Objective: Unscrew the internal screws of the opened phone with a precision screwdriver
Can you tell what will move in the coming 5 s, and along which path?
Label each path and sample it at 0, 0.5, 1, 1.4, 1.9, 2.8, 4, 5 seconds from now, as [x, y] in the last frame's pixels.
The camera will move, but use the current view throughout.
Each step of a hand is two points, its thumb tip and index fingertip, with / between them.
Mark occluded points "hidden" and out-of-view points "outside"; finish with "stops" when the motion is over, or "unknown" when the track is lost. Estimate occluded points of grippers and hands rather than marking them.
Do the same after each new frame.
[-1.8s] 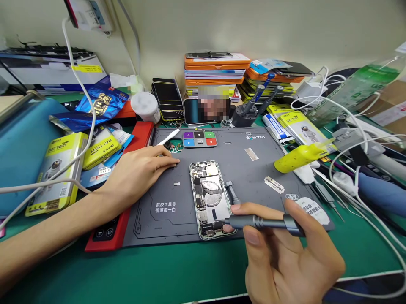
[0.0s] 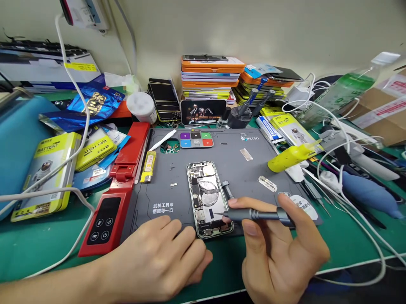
small silver metal bracket: [174, 184] [174, 184] [174, 184] [174, 184] [174, 184] hidden [187, 200] [201, 211]
left hand: [206, 247]/[187, 258] [198, 246]/[210, 229] [198, 254]/[212, 234] [200, 250]/[211, 232] [201, 246]/[212, 229] [165, 183]/[167, 185] [177, 202]/[177, 204] [200, 213]/[192, 214]
right hand: [241, 219]/[276, 195] [240, 220]/[272, 194] [238, 219]/[271, 193] [236, 219]/[273, 193] [237, 217]/[264, 190] [243, 219]/[278, 193] stops

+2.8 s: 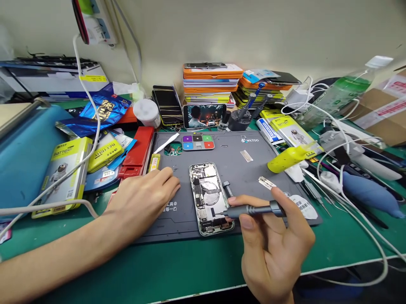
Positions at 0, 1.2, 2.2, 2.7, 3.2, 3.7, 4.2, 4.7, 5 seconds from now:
gray precision screwdriver: [252, 210] [252, 209] [252, 210] [249, 209] [211, 200] [186, 193] [213, 187] [246, 194] [242, 194]
small silver metal bracket: hidden [190, 200] [203, 210] [203, 211] hidden hidden hidden hidden hidden
left hand: [169, 184]/[171, 185] [180, 201]/[181, 204] [202, 211]/[195, 212] [202, 214]/[197, 213] [204, 231]/[190, 236] [204, 235]/[192, 237] [198, 215]/[187, 231] [203, 214]/[217, 206] [200, 210]/[211, 213]
right hand: [242, 216]/[272, 189] [239, 216]/[269, 188] [240, 217]/[271, 189] [238, 214]/[268, 187] [211, 207]/[208, 206] [196, 200]/[181, 204] [213, 193]/[206, 177] [254, 193]/[261, 167] [251, 194]/[255, 167]

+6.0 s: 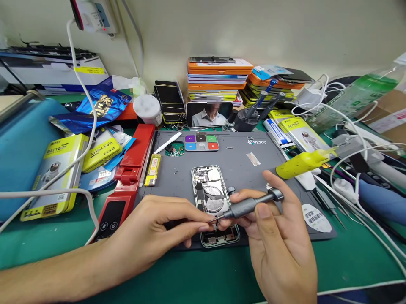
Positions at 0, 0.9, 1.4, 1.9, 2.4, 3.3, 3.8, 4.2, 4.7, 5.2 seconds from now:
left hand: [205, 225]/[222, 227] [207, 230]/[221, 231] [207, 231]/[220, 230] [208, 231]/[225, 225] [207, 233]/[223, 228] [207, 232]/[229, 226] [207, 235]/[227, 232] [206, 239]/[227, 237] stops

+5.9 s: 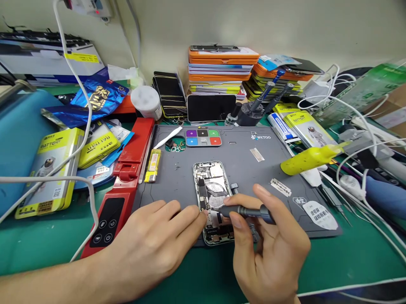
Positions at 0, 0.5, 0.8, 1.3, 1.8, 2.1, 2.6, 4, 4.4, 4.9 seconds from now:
gray precision screwdriver: [244, 212] [233, 211] [226, 209] [223, 210] [225, 210] [226, 209] [226, 212] [263, 224] [273, 217] [268, 214]
left hand: [194, 222]/[204, 215] [195, 224]/[203, 217] [198, 224]/[204, 218] [198, 223]/[203, 219] [196, 227]/[204, 218] [196, 227]/[203, 219] [195, 227]/[204, 219] [200, 195]/[188, 219] [204, 217]/[217, 222] [204, 219]/[223, 219]
right hand: [230, 213]/[252, 187] [222, 216]/[244, 188] [231, 220]/[240, 188] [233, 213]/[231, 182] [234, 217]/[233, 185] [236, 215]/[234, 186] [236, 216]/[234, 187] [245, 218]/[287, 194] [265, 217]/[308, 192] [265, 216]/[296, 181]

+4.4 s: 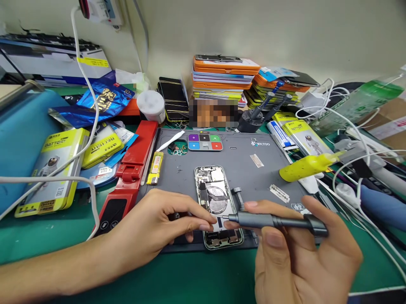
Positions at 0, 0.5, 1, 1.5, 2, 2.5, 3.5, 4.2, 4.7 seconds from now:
gray precision screwdriver: [273, 221] [268, 219] [266, 214] [261, 212] [259, 212] [256, 212] [256, 212] [261, 217] [263, 219]
left hand: [206, 220]/[219, 226] [206, 222]/[225, 222] [205, 222]/[223, 223] [207, 226]/[223, 228] [211, 230]/[221, 232] [212, 237]/[227, 240] [213, 237]/[223, 242] [213, 238]/[224, 243] [212, 240]/[222, 246]
right hand: [265, 221]/[306, 198] [265, 220]/[295, 188] [269, 218]/[297, 185] [265, 212]/[279, 182] [264, 209]/[276, 181] [265, 206]/[273, 178] [262, 206]/[270, 180] [260, 211]/[274, 187] [256, 213]/[274, 189]

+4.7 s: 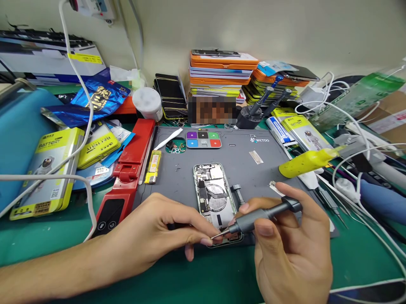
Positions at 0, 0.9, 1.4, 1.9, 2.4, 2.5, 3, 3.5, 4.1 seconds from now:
gray precision screwdriver: [263, 216] [264, 219] [266, 224] [265, 225] [264, 222] [266, 223] [262, 220] [262, 220] [283, 215]
left hand: [212, 238]/[222, 245] [212, 239]/[227, 247] [212, 239]/[229, 247] [212, 245]/[228, 253] [211, 244]/[227, 253] [211, 243]/[226, 250] [213, 250]/[228, 251] [212, 248]/[227, 253] [221, 254]/[198, 279]
right hand: [255, 210]/[274, 185] [263, 212]/[278, 186] [260, 219]/[282, 189] [258, 225]/[280, 193] [274, 213]/[282, 184] [273, 214]/[284, 183] [269, 208]/[280, 180] [266, 209]/[278, 180] [287, 212]/[328, 182]

